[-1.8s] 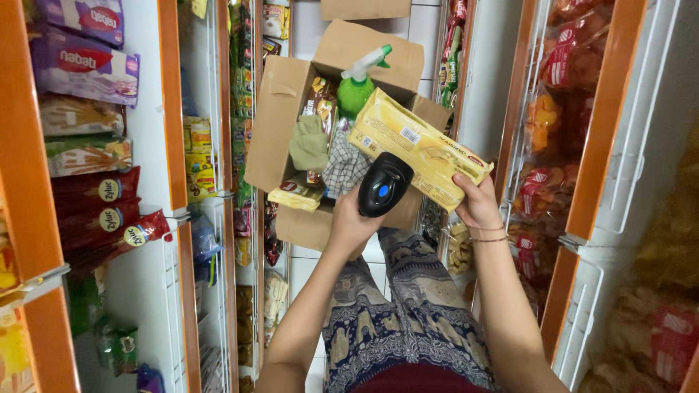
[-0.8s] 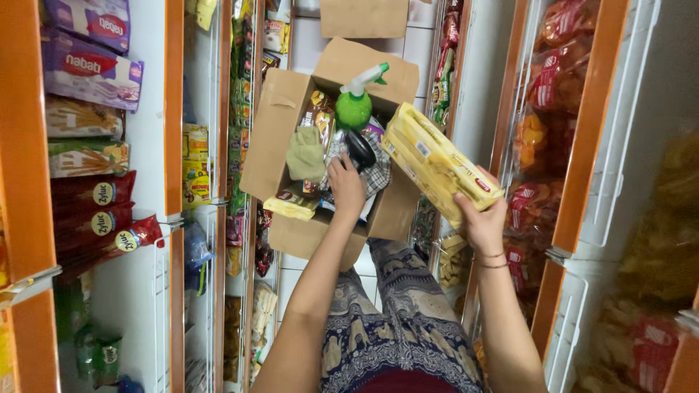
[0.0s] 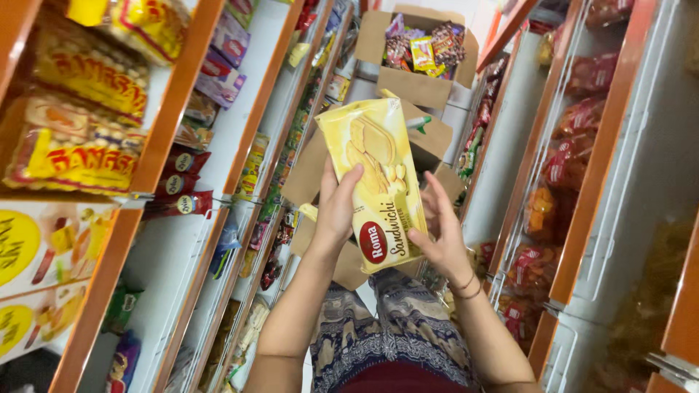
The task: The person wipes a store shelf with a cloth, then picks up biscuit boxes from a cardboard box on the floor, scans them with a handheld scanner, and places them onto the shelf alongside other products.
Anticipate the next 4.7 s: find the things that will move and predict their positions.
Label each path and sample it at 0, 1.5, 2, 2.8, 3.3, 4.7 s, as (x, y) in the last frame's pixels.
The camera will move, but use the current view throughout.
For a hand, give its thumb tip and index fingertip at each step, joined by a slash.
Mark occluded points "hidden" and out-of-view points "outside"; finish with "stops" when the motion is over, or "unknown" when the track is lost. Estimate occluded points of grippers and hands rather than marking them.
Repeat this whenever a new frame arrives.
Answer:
yellow Roma Sandwichi biscuit pack: (374, 183) outside hidden hidden hidden hidden
right hand: (407, 231)/(427, 179) outside unknown

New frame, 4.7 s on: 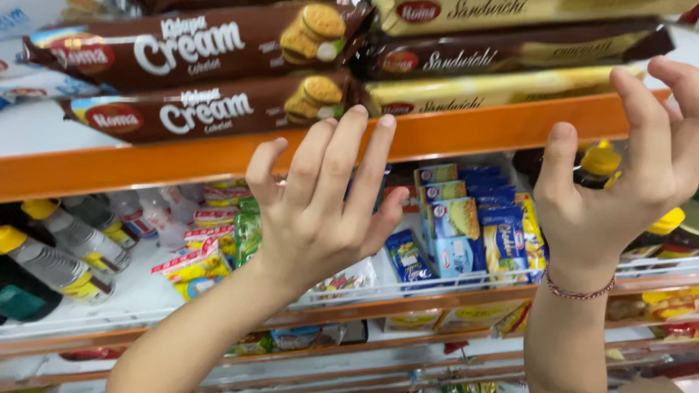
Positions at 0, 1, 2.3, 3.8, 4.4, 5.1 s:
left hand: (392, 182)/(379, 121) outside outside outside outside outside
right hand: (572, 145)/(610, 103) outside outside outside outside outside

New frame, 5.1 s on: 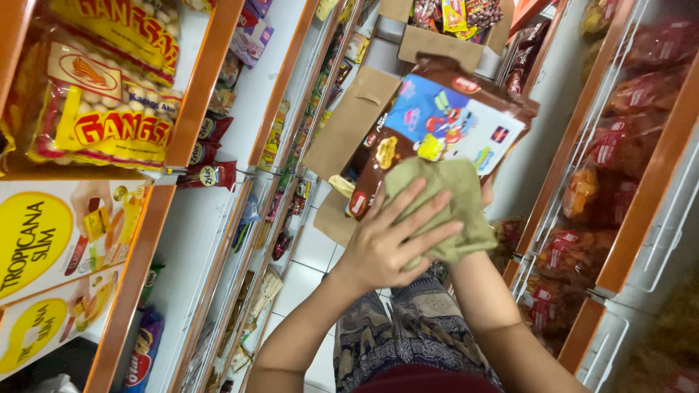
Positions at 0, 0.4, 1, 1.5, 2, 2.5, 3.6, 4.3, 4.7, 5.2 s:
olive green cloth: (442, 207) (353, 203) (442, 228) (451, 184) (392, 106) (377, 133) hidden hidden hidden hidden
brown Roma Kelapa Cream biscuit pack: (442, 136) (472, 143) (440, 134) (426, 193) (442, 217) (506, 218) (455, 233) (462, 242) (470, 141) (405, 127)
black and white checkered cloth: (438, 193) (438, 193) (438, 193) (438, 193) (438, 193) (438, 193) (467, 151) (430, 167) (352, 197) (323, 216)
left hand: (433, 251)/(457, 225) (355, 235)/(360, 203) (452, 279)/(442, 230) (452, 217)/(461, 174) (382, 113)/(387, 107) (426, 164)/(422, 140) (458, 184)/(448, 148) (454, 230)/(452, 189) (350, 211)/(372, 181) (410, 225)/(403, 204)
right hand: (482, 177)/(447, 144) (506, 150)/(477, 118) (497, 165)/(454, 146) (481, 206)/(444, 173) (487, 237)/(442, 196) (543, 227)/(523, 201) (490, 213)/(458, 193) (477, 190)/(437, 163) (507, 176)/(455, 118) (453, 140)/(452, 105)

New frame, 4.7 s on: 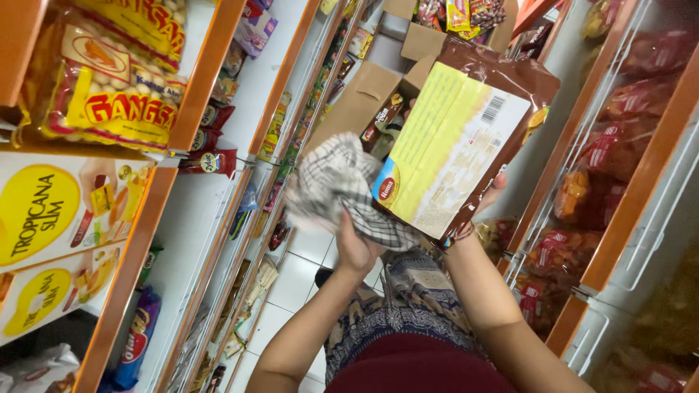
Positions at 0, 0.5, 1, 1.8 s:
brown Roma Kelapa Cream biscuit pack: (464, 142) (398, 124) (428, 91) (431, 196)
black and white checkered cloth: (341, 191) (312, 208) (427, 178) (435, 103)
left hand: (338, 206)/(362, 176) (398, 223)/(392, 201) (443, 243)/(453, 174) (446, 154)/(446, 84)
right hand: (500, 178)/(451, 117) (447, 139)/(448, 104) (463, 160)/(419, 135) (473, 146)/(433, 117)

